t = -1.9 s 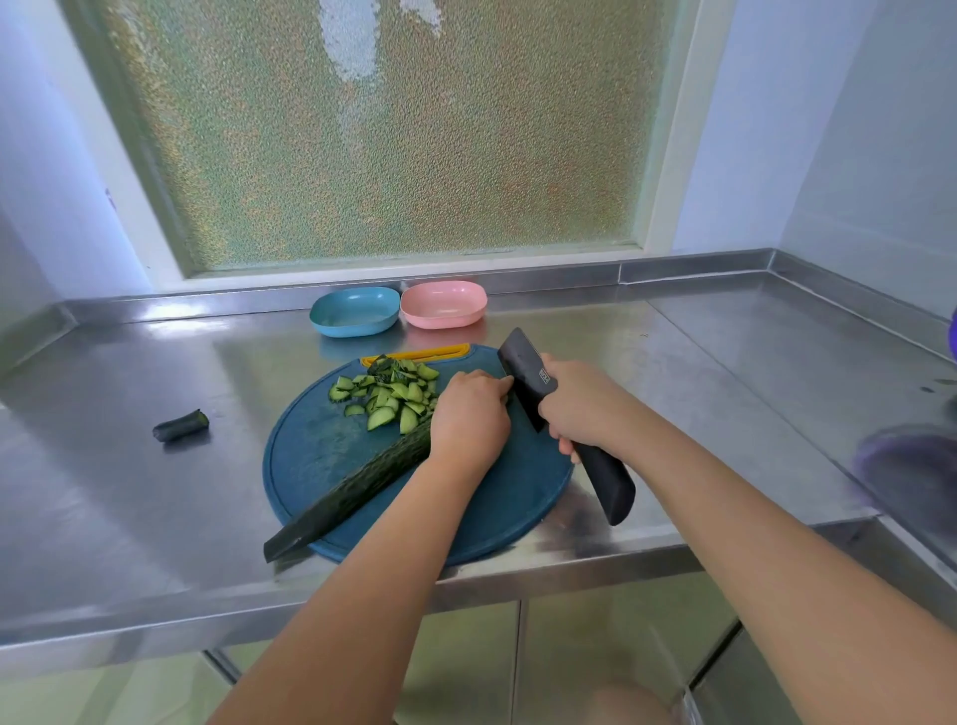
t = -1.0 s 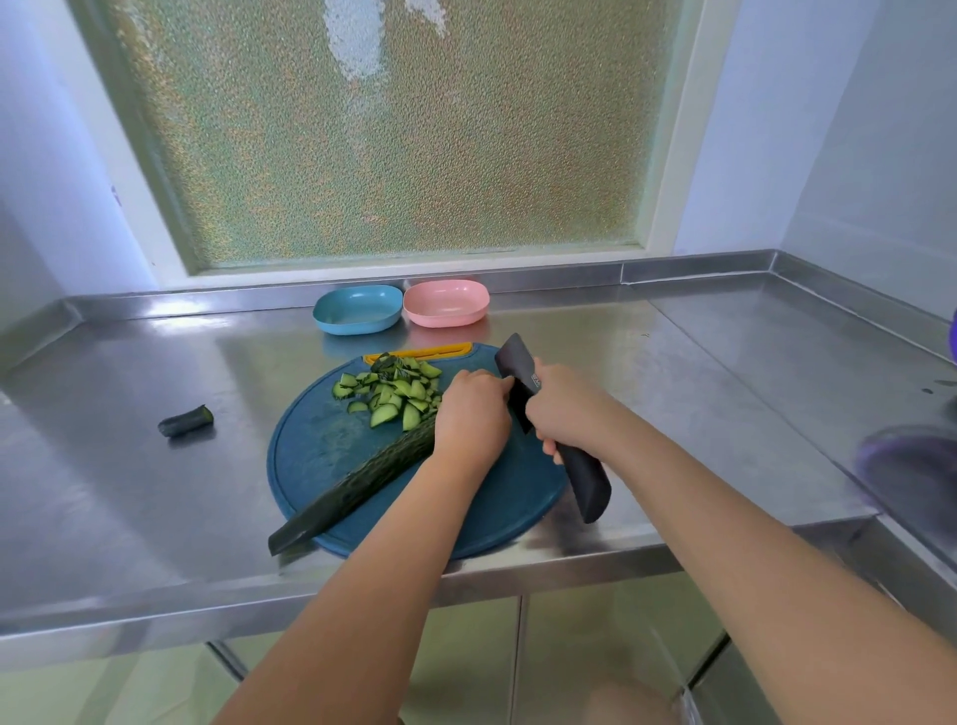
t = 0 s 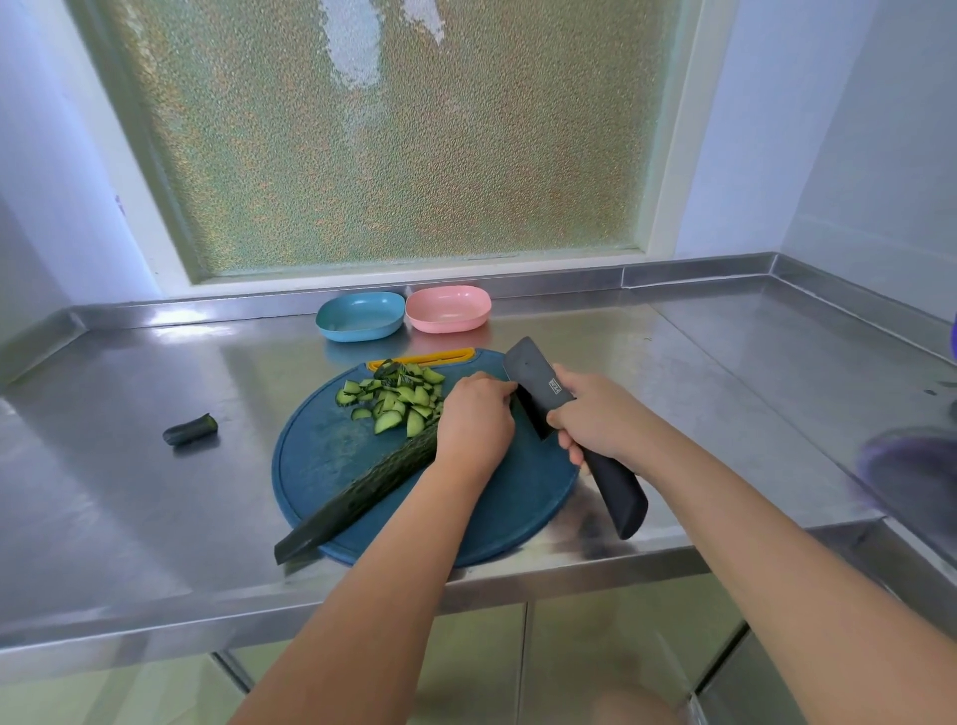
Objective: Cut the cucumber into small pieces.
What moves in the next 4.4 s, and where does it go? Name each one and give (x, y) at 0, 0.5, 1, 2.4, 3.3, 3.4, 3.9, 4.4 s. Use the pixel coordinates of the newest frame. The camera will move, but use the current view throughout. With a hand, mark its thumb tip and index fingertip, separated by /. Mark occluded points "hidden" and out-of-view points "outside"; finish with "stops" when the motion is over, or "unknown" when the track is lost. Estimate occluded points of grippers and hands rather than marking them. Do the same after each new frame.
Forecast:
black kitchen knife: (555, 398) (545, 403) (553, 406) (539, 407) (548, 403) (547, 401) (532, 405) (543, 397)

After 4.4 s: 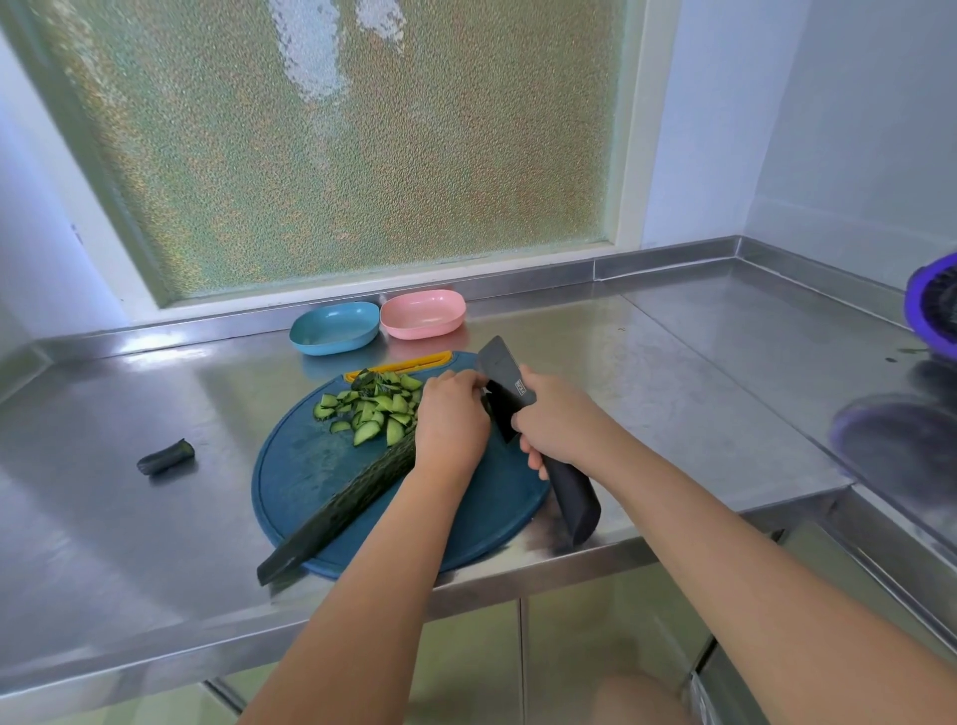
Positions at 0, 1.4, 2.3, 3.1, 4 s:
black kitchen knife: (519, 395) (513, 399) (498, 405) (511, 401) (493, 405)
left hand: (466, 391)/(484, 380) (466, 391)/(483, 381) (466, 393)/(478, 384) (464, 386)/(479, 372) (462, 381)/(471, 365)

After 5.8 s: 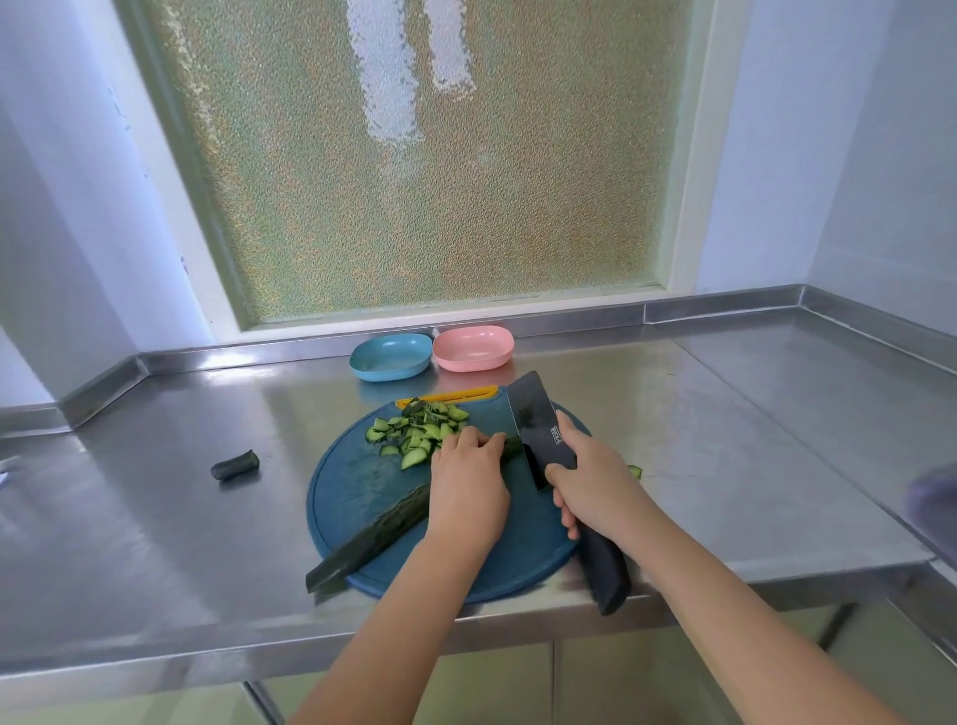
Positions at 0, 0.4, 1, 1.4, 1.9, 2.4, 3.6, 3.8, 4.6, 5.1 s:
black kitchen knife: (552, 445) (527, 438) (553, 444) (552, 446) (546, 445) (553, 446) (540, 448) (537, 446) (566, 418) (551, 432)
right hand: (549, 466)/(553, 402) (550, 465)/(533, 396) (552, 463)/(549, 399) (548, 462)/(552, 400) (548, 468)/(544, 408) (550, 463)/(555, 400) (544, 471)/(535, 404) (547, 471)/(535, 402) (567, 433)/(554, 373) (558, 448)/(537, 388)

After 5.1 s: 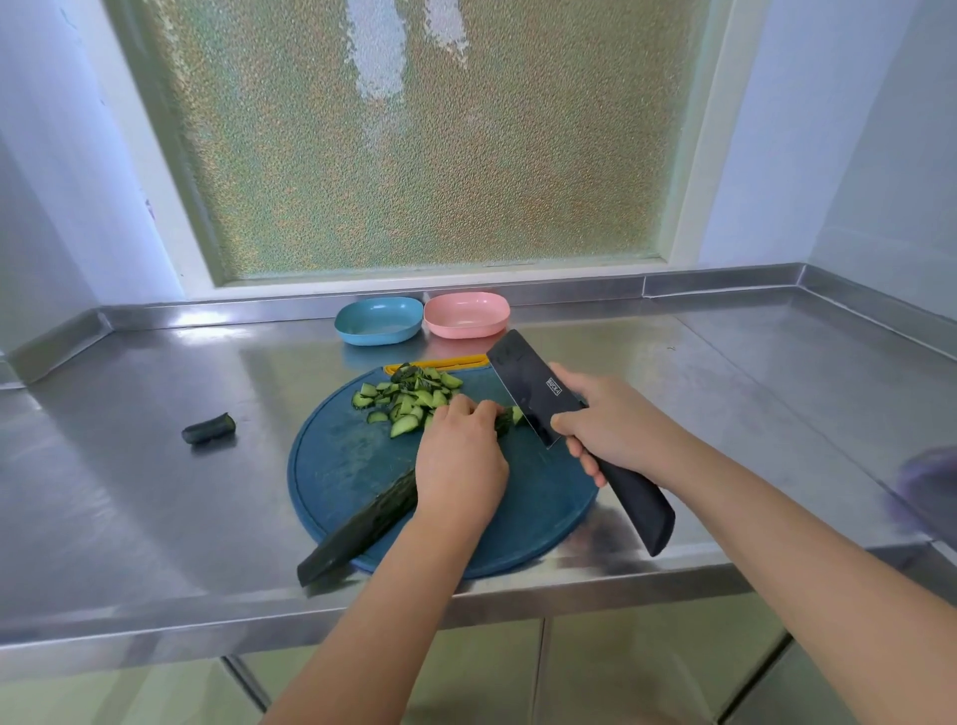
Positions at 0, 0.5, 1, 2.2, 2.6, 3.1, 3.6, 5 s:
black kitchen knife: (552, 402) (546, 409) (529, 413) (541, 418) (512, 410) (537, 420) stops
left hand: (481, 428)/(495, 401) (483, 428)/(503, 385) (490, 424)/(508, 384) (485, 427)/(505, 386) (489, 426)/(505, 411) (487, 423)/(500, 397) (488, 424)/(505, 391) (478, 445)/(492, 438)
right hand: (559, 419)/(538, 356) (552, 426)/(534, 360) (543, 441)/(519, 371) (544, 436)/(532, 366) (531, 433)/(522, 363) (545, 437)/(544, 366) stops

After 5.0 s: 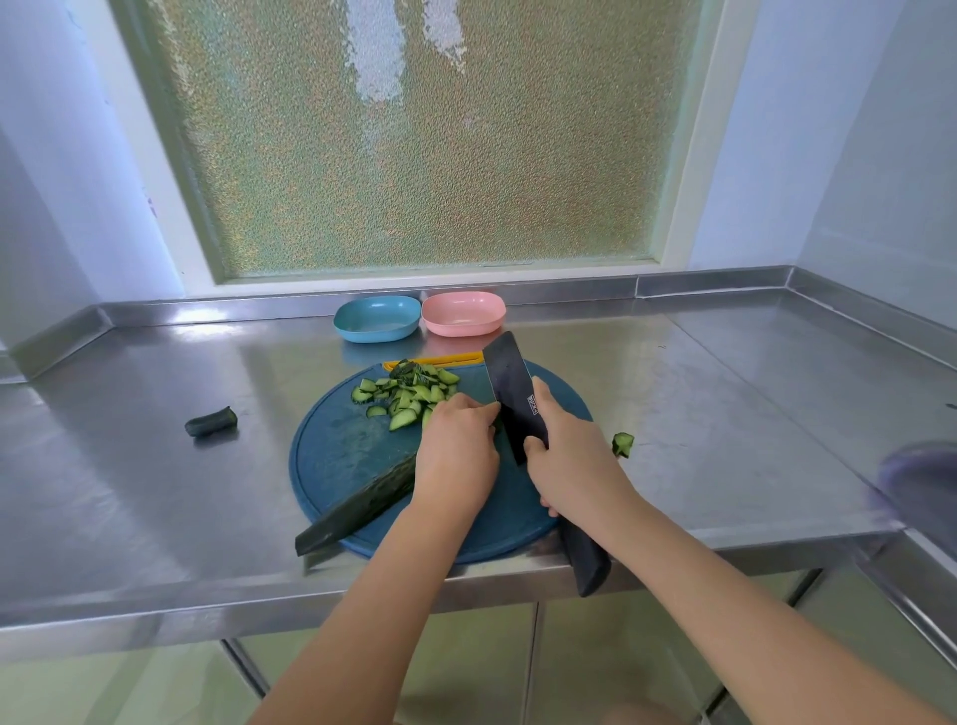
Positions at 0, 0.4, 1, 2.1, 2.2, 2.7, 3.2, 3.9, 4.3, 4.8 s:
black kitchen knife: (526, 414) (511, 415) (530, 420) (522, 409) (537, 388) (561, 382) (506, 380) (496, 353) (521, 346) (512, 366)
long cucumber half: (396, 480) (395, 479) (396, 480) (395, 481) (396, 479) (432, 450) (339, 448) (382, 463) (470, 483) (470, 483)
small bunch of cucumber slices: hidden hidden hidden hidden (518, 411) (518, 411) (421, 410) (433, 421) stops
left hand: (475, 439)/(488, 432) (484, 423)/(497, 413) (480, 420)/(497, 407) (483, 423)/(497, 410) (481, 432)/(495, 421) (442, 446)/(428, 431) (355, 404)/(367, 439) (416, 438)/(402, 460) (498, 428)/(474, 399) (472, 395)/(492, 376)
right hand: (534, 433)/(536, 364) (535, 435)/(514, 371) (530, 438)/(538, 368) (538, 428)/(514, 363) (550, 406)/(526, 346) (583, 412)/(569, 368) (509, 431)/(520, 357) (516, 368)/(513, 344) (544, 356)/(545, 343) (524, 356)/(510, 339)

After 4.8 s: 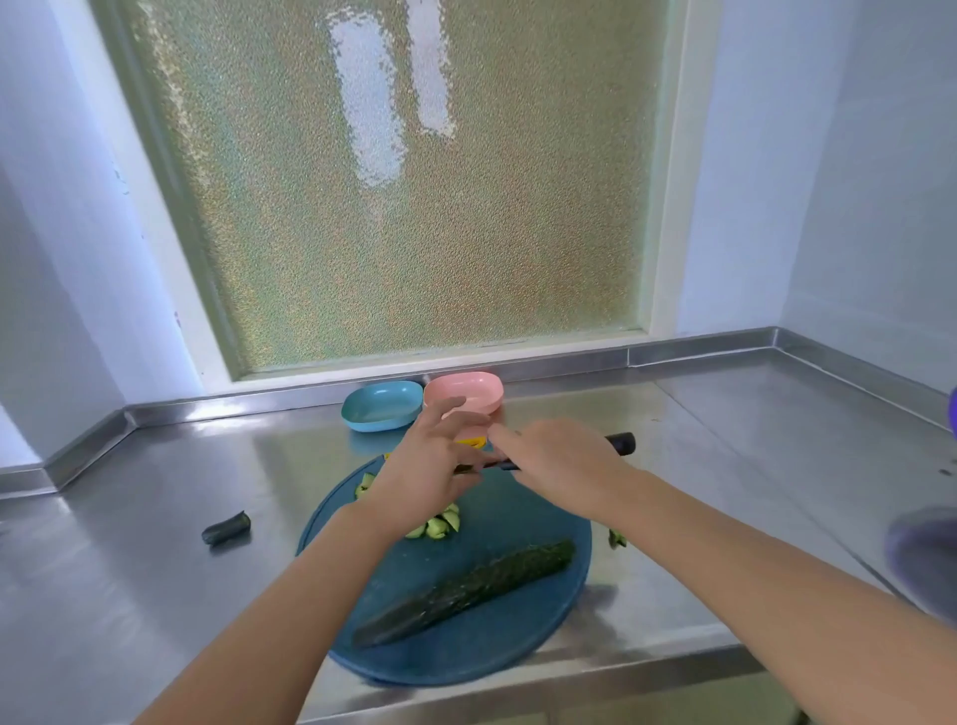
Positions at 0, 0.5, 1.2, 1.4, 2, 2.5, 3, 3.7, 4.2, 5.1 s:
black kitchen knife: (505, 465) (513, 457) (547, 462) (552, 458) (580, 478) (576, 512) (567, 503) (568, 514) stops
long cucumber half: (468, 590) (468, 590) (468, 590) (468, 590) (468, 590) (454, 578) stops
left hand: (470, 491)/(488, 472) (412, 504)/(421, 483) (418, 454)/(427, 444) (427, 451)/(419, 454) (530, 533)/(508, 477) (525, 525)/(537, 483) (532, 509)/(535, 480) (532, 509)/(532, 487) (534, 512)/(539, 485) (532, 513)/(528, 489)
right hand: (516, 454)/(502, 438) (539, 453)/(542, 443) (576, 474)/(577, 471) (580, 473)/(578, 468) (594, 483)/(576, 448) (596, 515)/(564, 465) (593, 512)/(558, 464) (588, 528)/(563, 474) stops

